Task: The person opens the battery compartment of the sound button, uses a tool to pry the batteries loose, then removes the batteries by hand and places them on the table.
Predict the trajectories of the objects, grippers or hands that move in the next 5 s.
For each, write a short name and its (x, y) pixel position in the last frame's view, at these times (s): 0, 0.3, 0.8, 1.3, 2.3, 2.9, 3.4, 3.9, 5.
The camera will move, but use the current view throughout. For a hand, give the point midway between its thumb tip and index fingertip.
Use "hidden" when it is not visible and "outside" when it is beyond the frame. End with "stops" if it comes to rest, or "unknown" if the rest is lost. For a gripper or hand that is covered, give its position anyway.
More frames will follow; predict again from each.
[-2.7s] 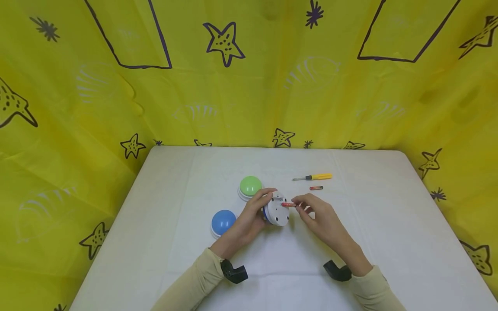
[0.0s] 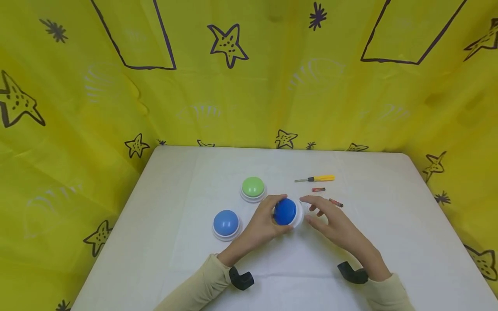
dark blue sound button: (287, 213) (294, 218) (302, 227) (303, 227) (298, 228) stops
light blue sound button: (226, 224) (226, 224) (226, 224) (226, 224) (229, 222) (223, 219) (218, 209) (215, 206) (225, 192)
left hand: (294, 212) (301, 218) (309, 225) (310, 227) (240, 225) (230, 215) (217, 201) (210, 199) (220, 185)
right hand: (308, 209) (310, 219) (318, 230) (317, 232) (266, 235) (270, 217) (302, 189) (320, 179) (309, 178)

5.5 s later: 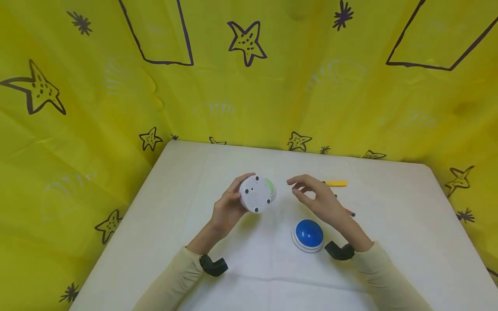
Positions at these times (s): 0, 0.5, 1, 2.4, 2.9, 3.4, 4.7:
light blue sound button: (255, 194) (265, 195) (270, 198) (280, 209) (280, 209) (280, 210) (276, 206)
white battery cover: hidden hidden hidden (289, 203) (289, 204) (292, 205) (356, 199)
left hand: (251, 184) (263, 188) (271, 194) (281, 204) (280, 204) (281, 204) (274, 200)
right hand: (294, 188) (283, 194) (283, 195) (297, 205) (299, 205) (303, 208) (365, 199)

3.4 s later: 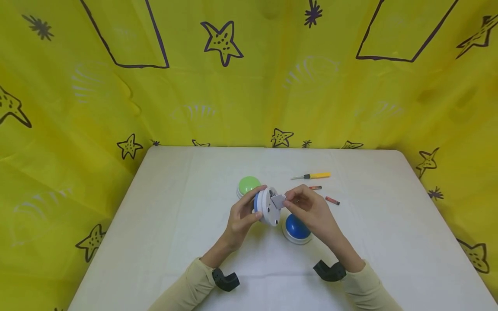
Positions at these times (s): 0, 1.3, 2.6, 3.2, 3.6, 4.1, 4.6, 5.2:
light blue sound button: (267, 206) (263, 202) (247, 195) (247, 194) (253, 192) (257, 187) (256, 176) (260, 173)
yellow-handled screwdriver: (313, 176) (313, 176) (313, 176) (313, 176) (313, 177) (314, 177) (315, 179) (303, 183)
white battery cover: (279, 200) (339, 189) (340, 193) (342, 195) hidden hidden hidden hidden
dark red and black battery: hidden hidden (256, 192) (258, 194) (263, 192) (266, 187) (264, 173) (267, 169)
red battery: hidden (268, 197) (253, 195) (253, 194) (258, 192) (262, 187) (261, 174) (265, 171)
left hand: (267, 200) (261, 197) (244, 184) (246, 181) (252, 177) (258, 170) (255, 163) (259, 160)
right hand: (289, 202) (347, 188) (345, 188) (323, 177) (318, 178) (318, 179) (318, 183) (307, 188)

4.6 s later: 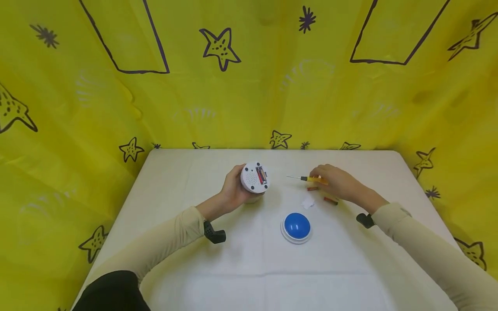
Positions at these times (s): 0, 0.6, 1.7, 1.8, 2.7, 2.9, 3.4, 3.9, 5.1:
light blue sound button: (254, 177) (259, 174) (262, 174) (262, 175) (259, 177) (260, 179) (263, 184) (268, 192) (273, 199)
yellow-handled screwdriver: (310, 179) (298, 183) (299, 180) (299, 182) (299, 190) (301, 189) (306, 180) (296, 170) (290, 164)
dark red and black battery: (262, 175) (265, 170) (267, 169) (267, 169) (264, 171) (265, 172) (270, 178) (277, 187) (283, 200)
red battery: (259, 175) (263, 172) (266, 171) (265, 172) (262, 174) (263, 176) (267, 180) (273, 189) (278, 200)
left hand: (254, 164) (258, 162) (257, 161) (256, 162) (251, 168) (252, 169) (257, 172) (266, 177) (275, 182)
right hand: (316, 184) (304, 188) (306, 186) (306, 188) (303, 195) (306, 194) (315, 185) (308, 172) (300, 162)

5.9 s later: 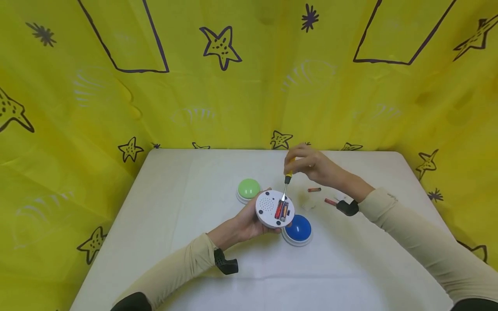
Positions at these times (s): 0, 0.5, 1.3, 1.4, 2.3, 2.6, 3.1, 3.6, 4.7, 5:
light blue sound button: (275, 209) (273, 210) (273, 211) (273, 211) (273, 205) (271, 200) (271, 199) stops
dark red and black battery: (284, 212) (282, 212) (282, 213) (282, 213) (283, 204) (280, 200) (280, 198) (279, 198) (279, 195) (279, 193)
red battery: (279, 210) (278, 210) (277, 211) (277, 211) (278, 204) (276, 200) (276, 198) stops
left hand: (282, 193) (282, 195) (280, 197) (280, 197) (277, 190) (272, 185) stops
right hand: (295, 173) (292, 177) (291, 175) (291, 176) (293, 180) (294, 178) (293, 189) (285, 203) stops

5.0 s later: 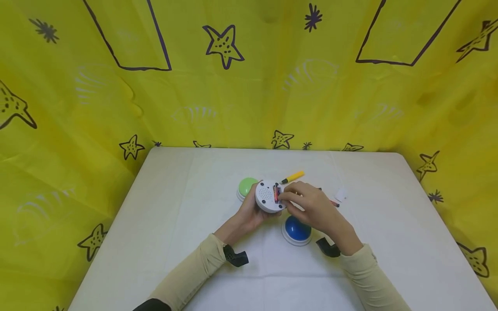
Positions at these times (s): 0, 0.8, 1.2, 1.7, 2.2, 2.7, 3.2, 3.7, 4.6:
light blue sound button: (270, 196) (270, 196) (271, 196) (267, 196) (265, 195) (266, 195) (267, 197) (269, 201) (273, 207)
dark red and black battery: (280, 193) (283, 194) (285, 191) (290, 194) (290, 204) (290, 204) (291, 204) (292, 203) hidden
right hand: (286, 204) (290, 199) (295, 195) (295, 197) (297, 203) (297, 205) (298, 203) (293, 191) (281, 198)

